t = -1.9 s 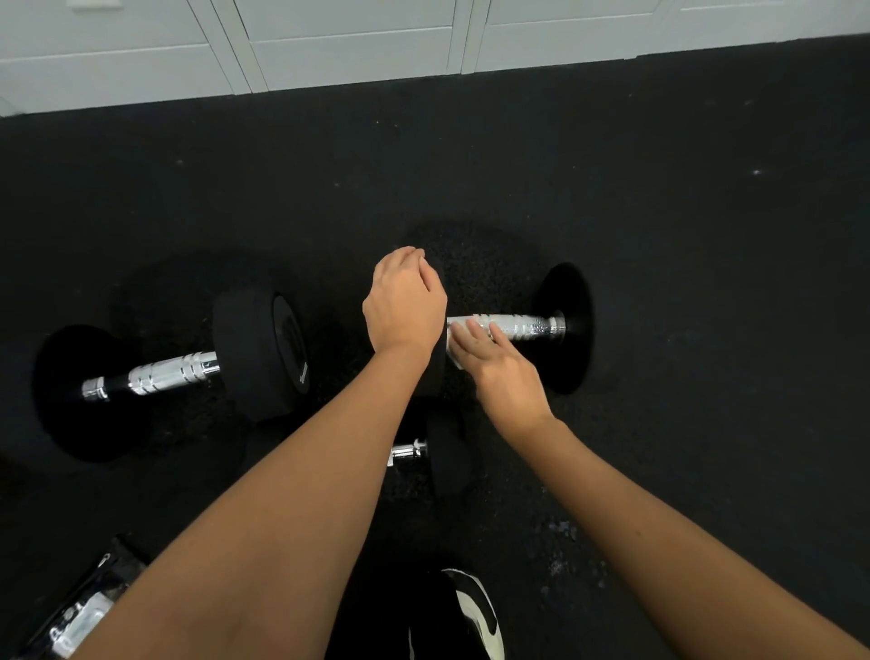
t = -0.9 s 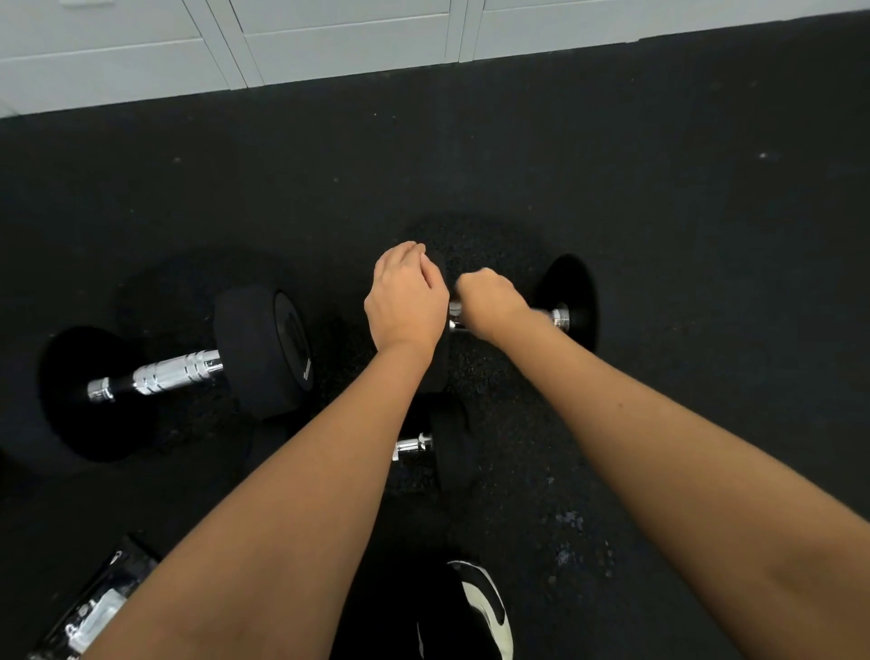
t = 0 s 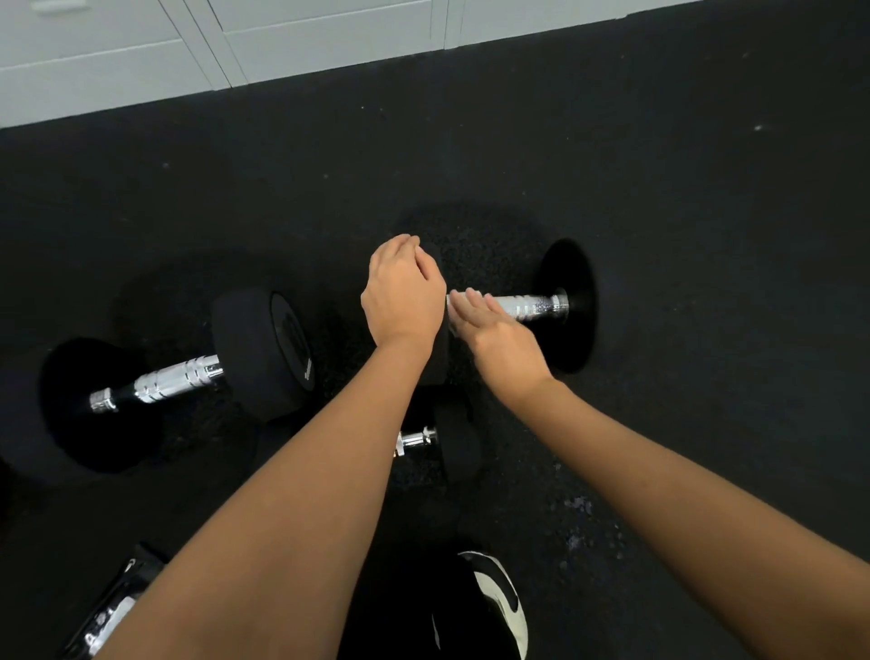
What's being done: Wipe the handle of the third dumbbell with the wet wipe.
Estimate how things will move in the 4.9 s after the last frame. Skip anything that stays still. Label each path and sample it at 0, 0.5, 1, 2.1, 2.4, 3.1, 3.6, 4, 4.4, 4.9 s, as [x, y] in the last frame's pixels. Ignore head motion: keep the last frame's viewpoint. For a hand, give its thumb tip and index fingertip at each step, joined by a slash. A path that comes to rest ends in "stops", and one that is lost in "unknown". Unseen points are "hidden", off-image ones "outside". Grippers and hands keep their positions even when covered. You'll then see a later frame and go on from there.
white wet wipe: [454, 316] [467, 330] [458, 309] [458, 319] [457, 322] [459, 321] [466, 299] [513, 274] [466, 301] [466, 310]
right hand: [489, 337]/[459, 301] [513, 351]/[475, 327] [492, 316]/[461, 280] unknown

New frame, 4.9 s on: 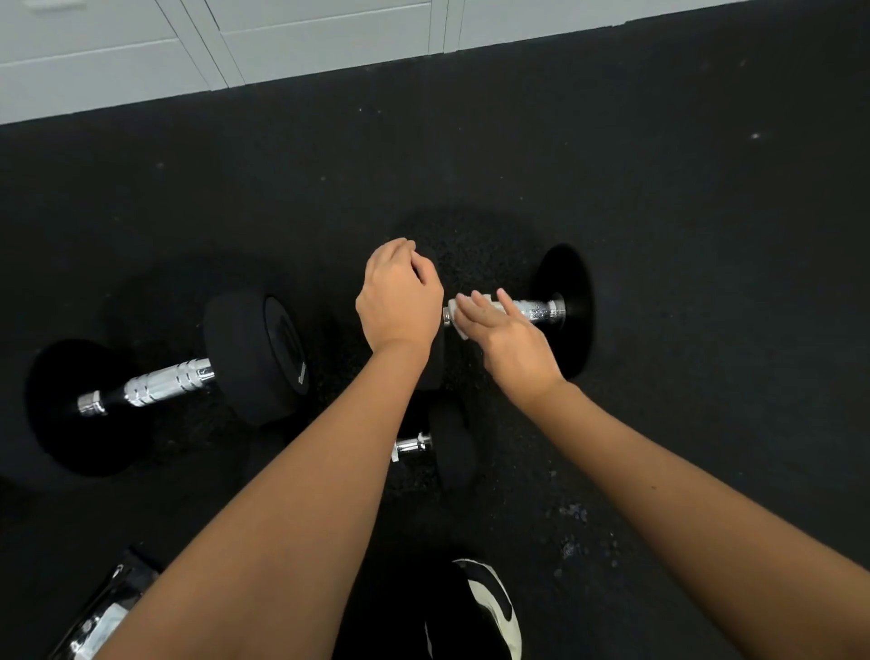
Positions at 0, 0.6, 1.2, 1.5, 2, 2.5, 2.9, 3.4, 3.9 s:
white wet wipe: [462, 316] [456, 328] [462, 302] [473, 308] [493, 300] [478, 311] [483, 321] [491, 323] [498, 308]
right hand: [500, 345]/[463, 307] [500, 363]/[462, 332] [487, 319]/[458, 294] [514, 327]/[477, 306] [515, 306]/[494, 302] [508, 328]/[477, 299] [521, 351]/[488, 318] [531, 350]/[498, 317] [524, 326]/[500, 302]

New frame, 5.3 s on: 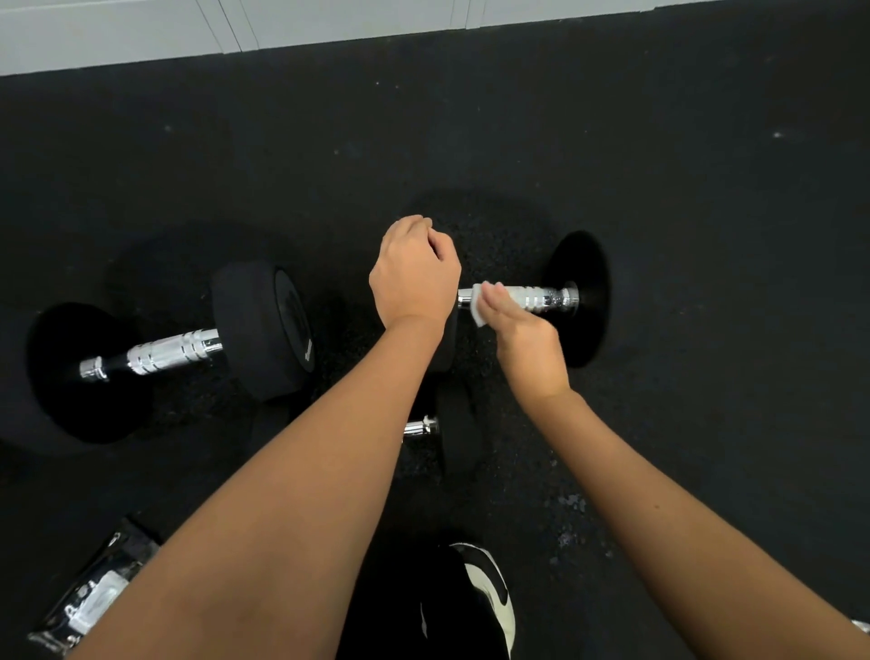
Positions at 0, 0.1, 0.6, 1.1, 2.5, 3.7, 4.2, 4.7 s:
white wet wipe: [478, 305] [485, 318] [524, 326] [499, 315] [507, 321] [497, 314] [496, 292] [467, 299]
right hand: [510, 335]/[482, 293] [525, 354]/[493, 311] [541, 352]/[523, 318] [505, 319]/[508, 317] [501, 330]/[499, 322] [497, 325]/[491, 320] [516, 300]/[500, 282] [480, 319]/[456, 281]

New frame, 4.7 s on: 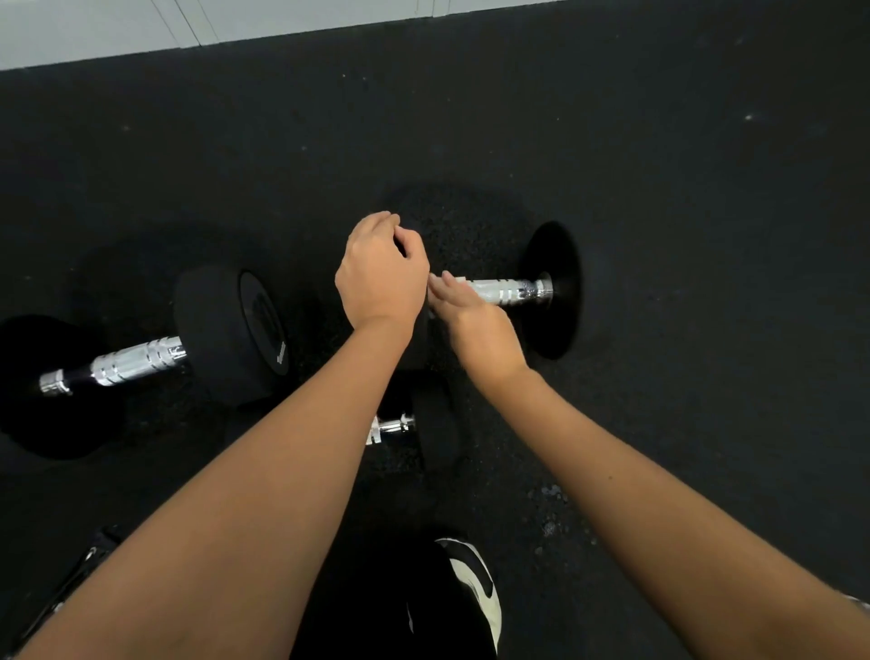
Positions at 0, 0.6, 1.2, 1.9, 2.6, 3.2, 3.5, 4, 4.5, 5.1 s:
white wet wipe: [439, 294] [477, 291] [549, 262] [532, 282] [542, 287] [540, 288] [533, 286] [545, 297] [534, 320] [534, 281]
left hand: [395, 225]/[395, 215] [395, 223]/[395, 216] [534, 242]/[529, 238] [526, 271]/[527, 255] [525, 292]/[544, 264] [515, 297]/[540, 261] [515, 291]/[539, 258] [524, 310]/[557, 275] [493, 352]/[524, 325] [523, 277]/[530, 275]
right hand: [453, 314]/[428, 277] [496, 318]/[474, 289] [552, 259]/[555, 249] [590, 226]/[591, 218] [586, 233]/[588, 219] [586, 236]/[588, 222] stops

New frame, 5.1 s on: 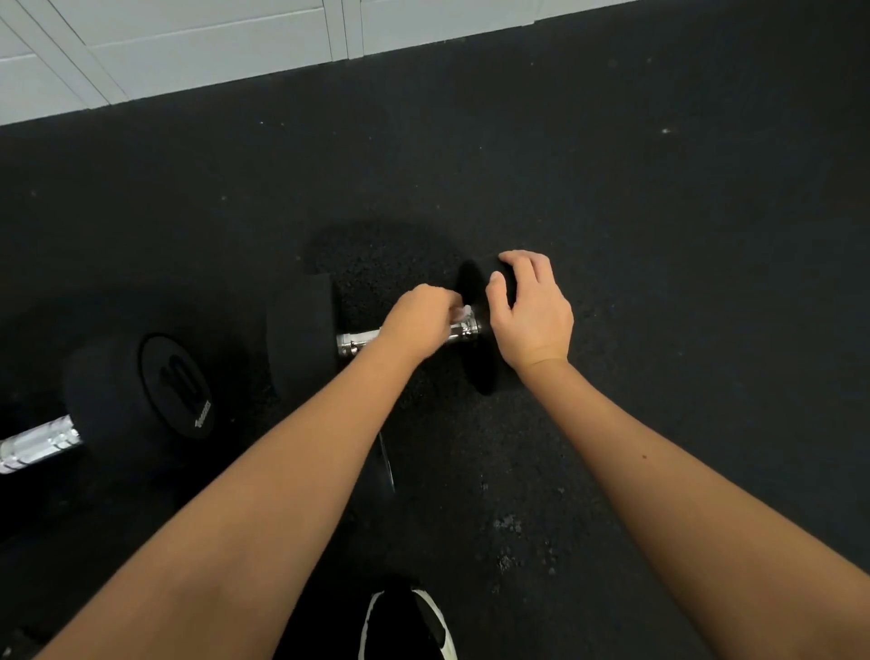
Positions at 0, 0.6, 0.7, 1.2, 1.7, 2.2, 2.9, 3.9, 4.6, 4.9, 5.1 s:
white wet wipe: [461, 314] [465, 320] [456, 319] [466, 316] [467, 335] [454, 376] [460, 345] [455, 338] [446, 320] [433, 324] [411, 319]
left hand: [448, 312]/[457, 308] [438, 333]/[465, 306] [432, 330]/[458, 302] [443, 329]/[467, 296] [448, 350]/[475, 311] [437, 397]/[458, 368] [441, 354]/[459, 346] [453, 346]/[447, 332] [426, 332]/[446, 284] [417, 351]/[444, 301] [413, 340]/[421, 292]

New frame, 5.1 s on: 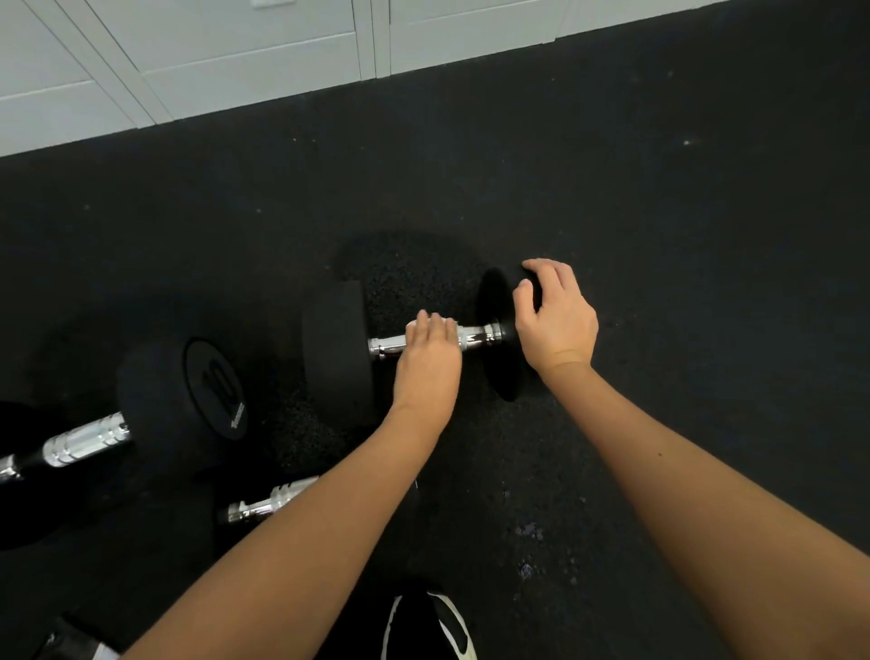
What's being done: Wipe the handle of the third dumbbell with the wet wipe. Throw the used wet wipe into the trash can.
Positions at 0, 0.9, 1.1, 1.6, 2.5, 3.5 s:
white wet wipe: [438, 327] [403, 334] [434, 330] [440, 345] outside outside
left hand: [440, 347]/[448, 301] [404, 359]/[413, 312] [434, 371]/[438, 319] [427, 378]/[449, 342] outside outside
right hand: [528, 280]/[526, 264] [526, 284]/[525, 265] [528, 281]/[527, 264] [522, 286]/[528, 264] outside outside

